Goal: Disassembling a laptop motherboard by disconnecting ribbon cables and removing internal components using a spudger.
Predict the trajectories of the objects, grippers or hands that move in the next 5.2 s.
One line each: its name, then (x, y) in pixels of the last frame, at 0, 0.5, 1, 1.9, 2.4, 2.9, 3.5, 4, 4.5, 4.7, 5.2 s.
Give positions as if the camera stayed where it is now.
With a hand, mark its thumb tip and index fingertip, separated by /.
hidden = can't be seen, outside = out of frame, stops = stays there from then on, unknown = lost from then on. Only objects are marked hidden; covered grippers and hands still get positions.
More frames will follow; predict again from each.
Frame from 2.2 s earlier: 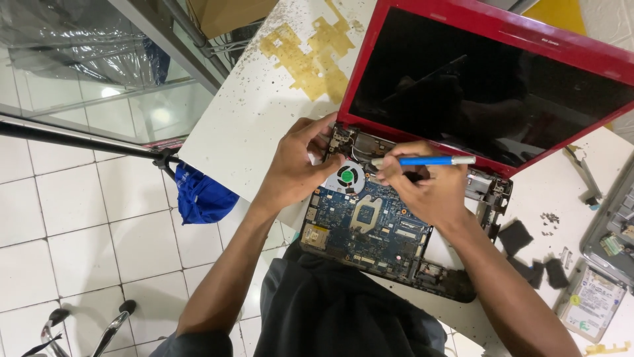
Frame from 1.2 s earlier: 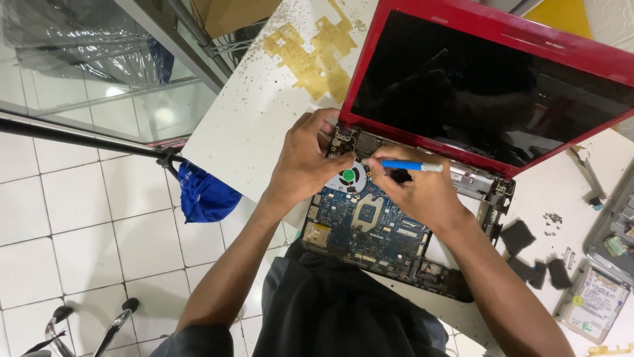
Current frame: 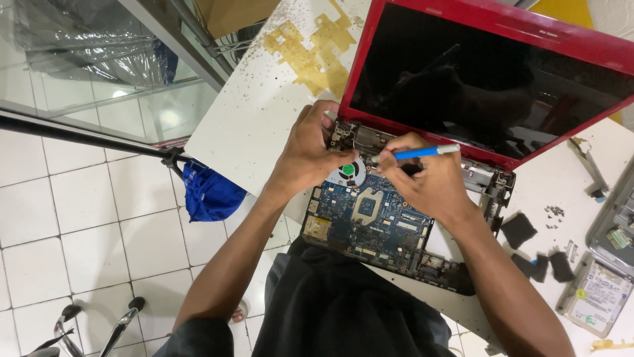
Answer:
blue-handled spudger tool: (414, 154) (416, 153) (411, 157) (417, 172) (421, 156) (477, 147) (526, 162) (493, 160) (468, 171) (424, 187) (403, 185)
left hand: (354, 152)/(341, 111) (353, 154)/(339, 112) (356, 157)/(340, 111) (383, 219)/(366, 161) (378, 215)/(372, 166) (398, 252)/(375, 184) (403, 298)/(435, 221) (416, 288)/(444, 227) (382, 212)/(355, 162) (361, 212)/(348, 159) (359, 204)/(343, 154)
right hand: (379, 154)/(382, 160) (381, 152)/(381, 156) (378, 161)/(379, 160) (390, 166)/(384, 161) (392, 165)/(388, 155) (443, 136)/(438, 133) (507, 142)/(495, 135) (474, 140)/(462, 131) (450, 149)/(437, 134) (411, 166)/(399, 158) (390, 173)/(380, 170)

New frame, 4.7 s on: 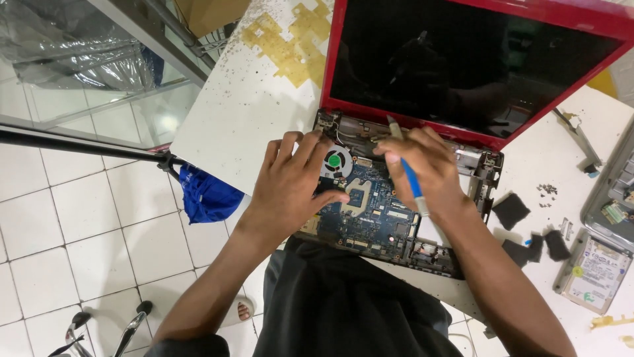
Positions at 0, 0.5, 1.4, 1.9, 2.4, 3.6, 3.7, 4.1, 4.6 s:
blue-handled spudger tool: (407, 171) (386, 170) (386, 173) (388, 171) (385, 174) (437, 158) (454, 160) (448, 226) (423, 221)
left hand: (347, 200)/(329, 147) (342, 192)/(324, 143) (303, 246)/(311, 214) (306, 239)/(307, 224) (325, 230)/(328, 197) (331, 186)/(350, 157) (330, 183)/(346, 158) (338, 189)/(350, 159) (346, 266)/(355, 172)
right hand: (393, 150)/(381, 142) (371, 158)/(362, 157) (373, 161)/(363, 160) (376, 158)/(366, 154) (374, 164)/(362, 161) (420, 135)/(404, 138) (429, 139)/(419, 147) (417, 211)/(420, 207) (399, 210)/(409, 199)

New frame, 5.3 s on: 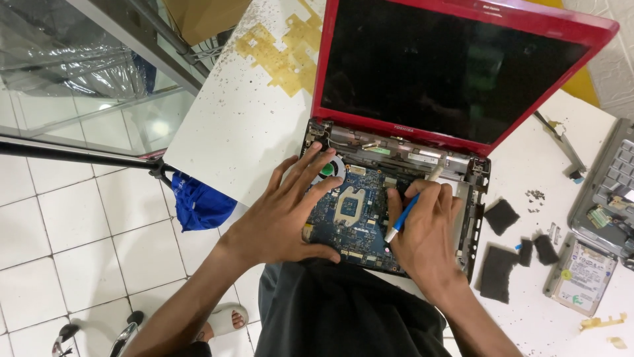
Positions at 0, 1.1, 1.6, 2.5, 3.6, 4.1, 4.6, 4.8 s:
blue-handled spudger tool: (410, 206) (415, 194) (370, 163) (427, 208) (404, 201) (400, 202) (399, 170) (369, 146)
left hand: (343, 263)/(345, 181) (318, 239)/(353, 168) (329, 230)/(345, 176) (318, 227)/(331, 152) (313, 230)/(326, 151) (315, 234)/(325, 147) (324, 231)/(326, 153) (313, 230)/(328, 155)
right hand: (392, 194)/(409, 200) (397, 180)/(405, 183) (365, 164)/(362, 161) (422, 208)/(424, 204) (381, 192)/(404, 199) (376, 190)/(401, 198) (375, 154)/(389, 165) (347, 140)/(351, 141)

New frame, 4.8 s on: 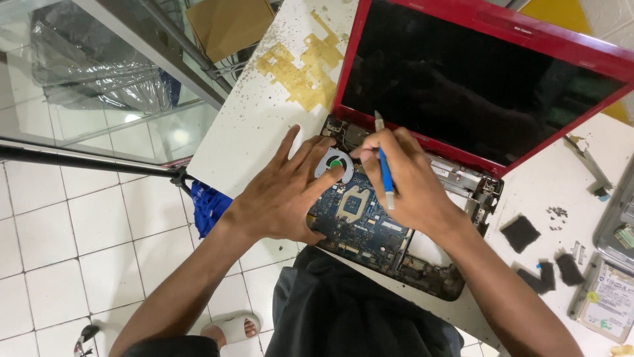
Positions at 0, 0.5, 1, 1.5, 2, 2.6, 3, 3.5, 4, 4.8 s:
blue-handled spudger tool: (383, 164) (379, 167) (423, 182) (415, 184) (426, 182) (425, 171) (412, 152) (405, 155) (403, 161) (407, 160)
left hand: (327, 243)/(342, 171) (327, 242)/(339, 167) (336, 246)/(345, 168) (333, 243)/(347, 169) (331, 243)/(348, 167) (332, 244)/(341, 170) (331, 246)/(341, 169) (330, 242)/(341, 168) (323, 245)/(351, 169) (333, 243)/(354, 155)
right hand: (362, 158)/(365, 158) (359, 165)/(362, 163) (400, 171)/(396, 165) (394, 173)/(391, 168) (399, 174)/(390, 162) (387, 159)/(383, 151) (383, 167)/(376, 155) (379, 166)/(368, 154) stops

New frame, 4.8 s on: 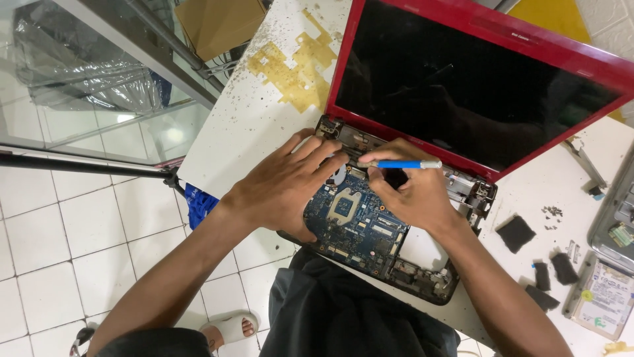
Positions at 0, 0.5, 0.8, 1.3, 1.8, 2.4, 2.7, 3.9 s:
blue-handled spudger tool: (398, 165) (397, 168) (394, 172) (389, 180) (385, 181) (380, 176) (378, 177) (418, 267)
left hand: (325, 249)/(344, 159) (320, 249)/(340, 167) (319, 246)/(340, 168) (337, 213)/(315, 143) (336, 164)/(306, 142) (363, 222)/(288, 172) (367, 221)/(300, 171) (371, 217)/(298, 155)
right hand: (372, 171)/(361, 159) (370, 170)/(360, 161) (369, 174)/(359, 165) (362, 178)/(356, 167) (360, 175)/(352, 172) (356, 174)/(351, 164) (354, 175)/(349, 165) (371, 282)/(396, 236)

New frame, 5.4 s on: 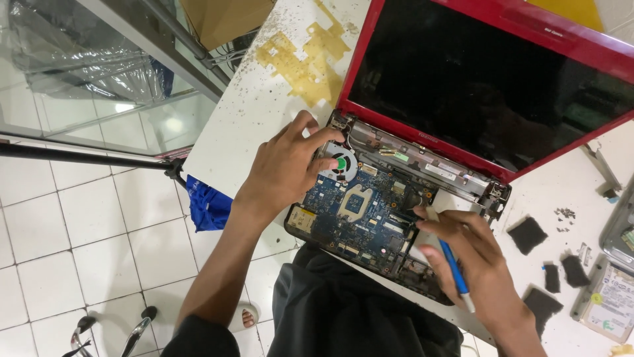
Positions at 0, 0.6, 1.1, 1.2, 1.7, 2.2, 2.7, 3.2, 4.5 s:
blue-handled spudger tool: (450, 258) (443, 212) (377, 148) (365, 141) (345, 128) (351, 134) (340, 132) (370, 115) (518, 267)
left hand: (337, 161)/(339, 140) (337, 162)/(327, 139) (334, 165)/(319, 135) (331, 164)/(318, 133) (330, 163)/(313, 137) (333, 166)/(317, 142) (332, 165)/(316, 137) (329, 151)/(320, 134) (303, 142)/(343, 146)
right hand: (422, 248)/(423, 225) (411, 195)/(413, 180) (360, 164)/(361, 138) (352, 151)/(352, 129) (344, 135)/(346, 132) (354, 141)/(348, 131) (341, 139)/(346, 128) (358, 128)/(352, 123) (512, 260)/(534, 264)

